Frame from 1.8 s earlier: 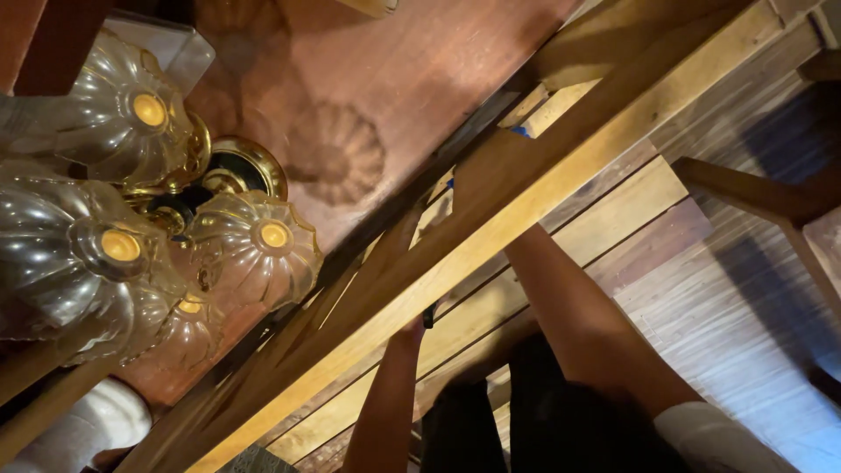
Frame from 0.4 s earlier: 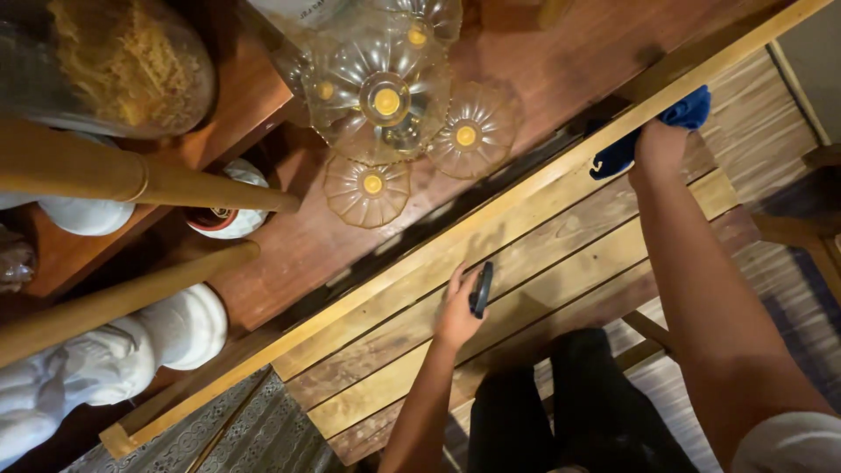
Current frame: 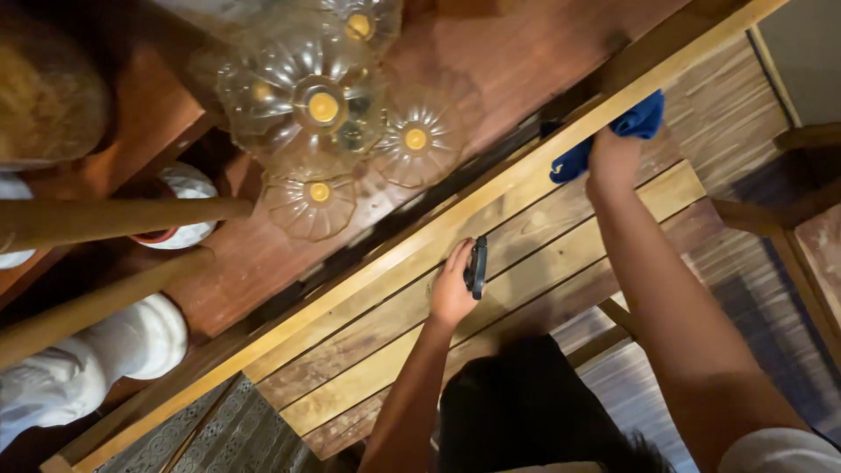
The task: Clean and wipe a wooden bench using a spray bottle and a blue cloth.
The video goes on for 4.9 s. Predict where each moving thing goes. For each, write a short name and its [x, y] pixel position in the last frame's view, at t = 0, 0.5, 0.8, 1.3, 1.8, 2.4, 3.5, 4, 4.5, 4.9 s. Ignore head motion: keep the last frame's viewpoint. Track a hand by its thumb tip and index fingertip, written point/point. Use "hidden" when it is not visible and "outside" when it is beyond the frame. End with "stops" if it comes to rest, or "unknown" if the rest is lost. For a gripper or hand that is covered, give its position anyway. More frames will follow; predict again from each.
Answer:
spray bottle with black trigger: [477, 268] [487, 264] [463, 274] [397, 295] [394, 294] [388, 314] [389, 313] [391, 309] [387, 309] [393, 319]
blue cloth: [610, 135] [609, 140] [536, 198] [501, 211] [498, 212] [445, 212] [485, 238] [480, 228] [497, 245] [467, 297]
left hand: [480, 280]/[474, 240] [494, 276]/[480, 243] [476, 276]/[459, 246] [419, 295]/[397, 274] [413, 287]/[396, 280] [408, 303]/[395, 309] [410, 306]/[403, 293] [412, 304]/[403, 291] [401, 310]/[387, 287] [403, 329]/[385, 299]
right hand: [601, 112]/[615, 114] [594, 133]/[606, 116] [534, 193]/[546, 178] [497, 204]/[505, 187] [482, 205]/[502, 192] [487, 200]/[477, 186] [500, 210]/[515, 201] [500, 194]/[505, 183] [498, 252]/[519, 223] [471, 298]/[484, 273]

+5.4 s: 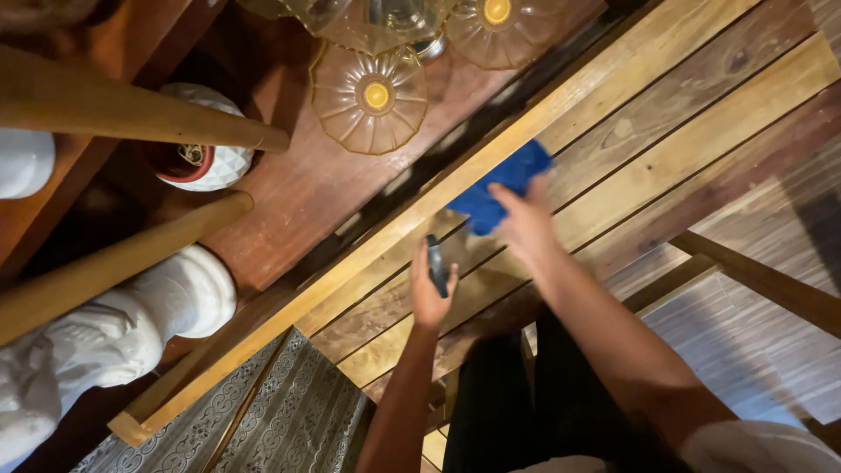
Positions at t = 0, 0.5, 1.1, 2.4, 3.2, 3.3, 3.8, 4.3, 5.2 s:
spray bottle with black trigger: [438, 267] [405, 274] [407, 289] [403, 290] [396, 274] [397, 275] [396, 289] [410, 258] [396, 341]
blue cloth: [501, 185] [499, 140] [497, 148] [499, 146] [500, 201] [504, 204] [492, 151] [470, 204] [580, 306]
left hand: [454, 268]/[428, 238] [422, 259]/[411, 256] [420, 272]/[412, 265] [416, 272]/[407, 261] [413, 257]/[413, 264] [413, 259]/[412, 267] [411, 270]/[405, 261] [424, 259]/[411, 256] [412, 352]/[375, 320]
right hand: [497, 187]/[515, 161] [483, 163]/[474, 158] [465, 161]/[459, 168] [492, 154]/[482, 147] [499, 205]/[505, 181] [496, 200]/[503, 185] [480, 165]/[479, 161] [469, 193]/[477, 178] [593, 308]/[580, 296]

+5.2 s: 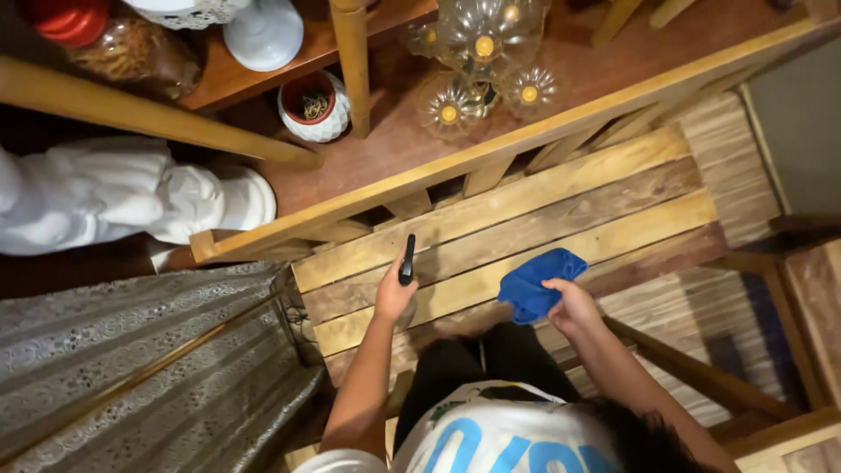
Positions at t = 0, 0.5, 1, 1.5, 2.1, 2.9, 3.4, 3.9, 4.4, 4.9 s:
spray bottle with black trigger: [407, 265] [429, 270] [421, 283] [418, 270] [403, 256] [390, 255] [360, 260] [360, 286] [363, 272] [363, 273]
blue cloth: [539, 282] [564, 240] [572, 224] [551, 242] [492, 266] [449, 246] [423, 223] [389, 218] [425, 225] [389, 215]
left hand: [416, 279]/[399, 245] [438, 283]/[418, 251] [434, 285]/[403, 267] [428, 277]/[408, 257] [413, 266]/[397, 245] [396, 262]/[386, 240] [372, 256]/[354, 246] [370, 274]/[362, 259] [376, 264]/[373, 258] [377, 263]/[373, 259]
right hand: [548, 282]/[540, 278] [572, 237]/[567, 222] [579, 218]/[564, 207] [556, 236]/[547, 227] [498, 261]/[493, 251] [452, 242]/[449, 234] [419, 202]/[422, 195] [418, 192]/[413, 188] [427, 209]/[424, 203] [416, 212]/[422, 207]

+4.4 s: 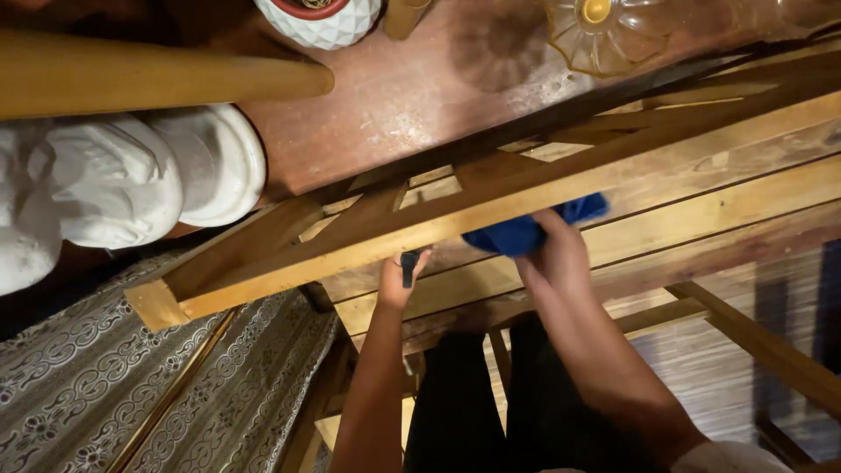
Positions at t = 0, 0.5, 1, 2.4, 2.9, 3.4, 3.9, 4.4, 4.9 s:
spray bottle with black trigger: [410, 265] [410, 264] [411, 271] [391, 293] [358, 298] [356, 301] [332, 287] [338, 294] [340, 289]
blue cloth: [528, 227] [450, 187] [491, 158] [448, 270] [397, 246] [354, 209] [398, 241] [376, 265] [386, 240]
left hand: [428, 253]/[423, 243] [428, 250]/[421, 242] [426, 253]/[419, 238] [405, 303]/[379, 271] [372, 301]/[343, 281] [369, 308]/[342, 286] [351, 284]/[313, 271] [355, 290]/[330, 276] [364, 290]/[334, 274]
right hand: [535, 203]/[524, 187] [496, 186]/[502, 173] [482, 169]/[481, 160] [446, 274]/[445, 253] [394, 218]/[399, 201] [393, 189]/[386, 180] [410, 212]/[409, 205] [386, 260]/[391, 239] [413, 198]/[402, 196]

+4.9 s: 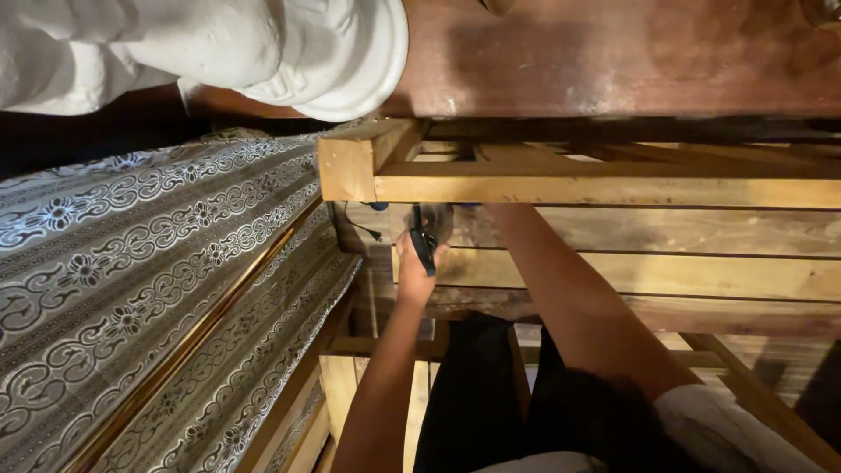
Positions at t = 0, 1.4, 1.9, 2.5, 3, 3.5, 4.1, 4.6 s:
spray bottle with black trigger: [424, 238] [430, 248] [399, 250] [385, 258] [387, 264] [397, 267] [399, 264] [502, 288]
blue cloth: [468, 204] [570, 259] [471, 243] [368, 189] [361, 172] [365, 194] [461, 270] [653, 319]
left hand: [448, 246]/[423, 220] [446, 247]/[417, 235] [421, 254]/[394, 246] [395, 266]/[371, 258] [400, 276]/[381, 254] [416, 277]/[395, 253] [417, 280]/[408, 262] [519, 300]/[500, 283]
right hand: [514, 170]/[501, 164] [574, 264]/[569, 237] [475, 245]/[468, 223] [383, 180]/[380, 169] [363, 170]/[371, 166] [405, 185]/[393, 181] [468, 294]/[466, 265] [648, 332]/[663, 296]

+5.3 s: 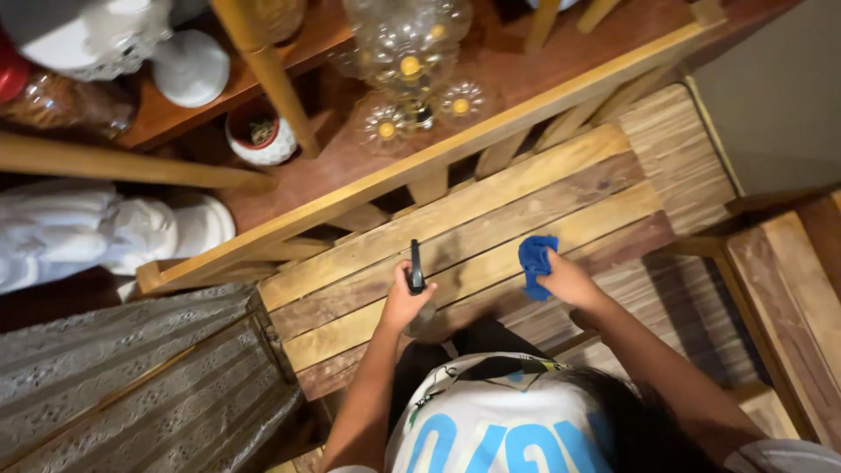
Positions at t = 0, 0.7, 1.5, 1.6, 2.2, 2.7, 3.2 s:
spray bottle with black trigger: [417, 277] [429, 276] [522, 281] [526, 276] [580, 210] [560, 194] [569, 192]
blue cloth: [536, 265] [543, 319] [604, 324] [607, 320] [645, 282] [609, 283] [589, 293]
left hand: [434, 285]/[410, 266] [444, 285]/[437, 253] [532, 293]/[543, 266] [536, 287]/[546, 262] [577, 224]/[592, 192] [569, 200]/[561, 191] [578, 195]/[572, 183]
right hand: [537, 279]/[539, 255] [539, 332]/[550, 315] [590, 336]/[625, 313] [595, 332]/[630, 310] [637, 292]/[663, 279] [605, 289]/[624, 280] [586, 298]/[602, 290]

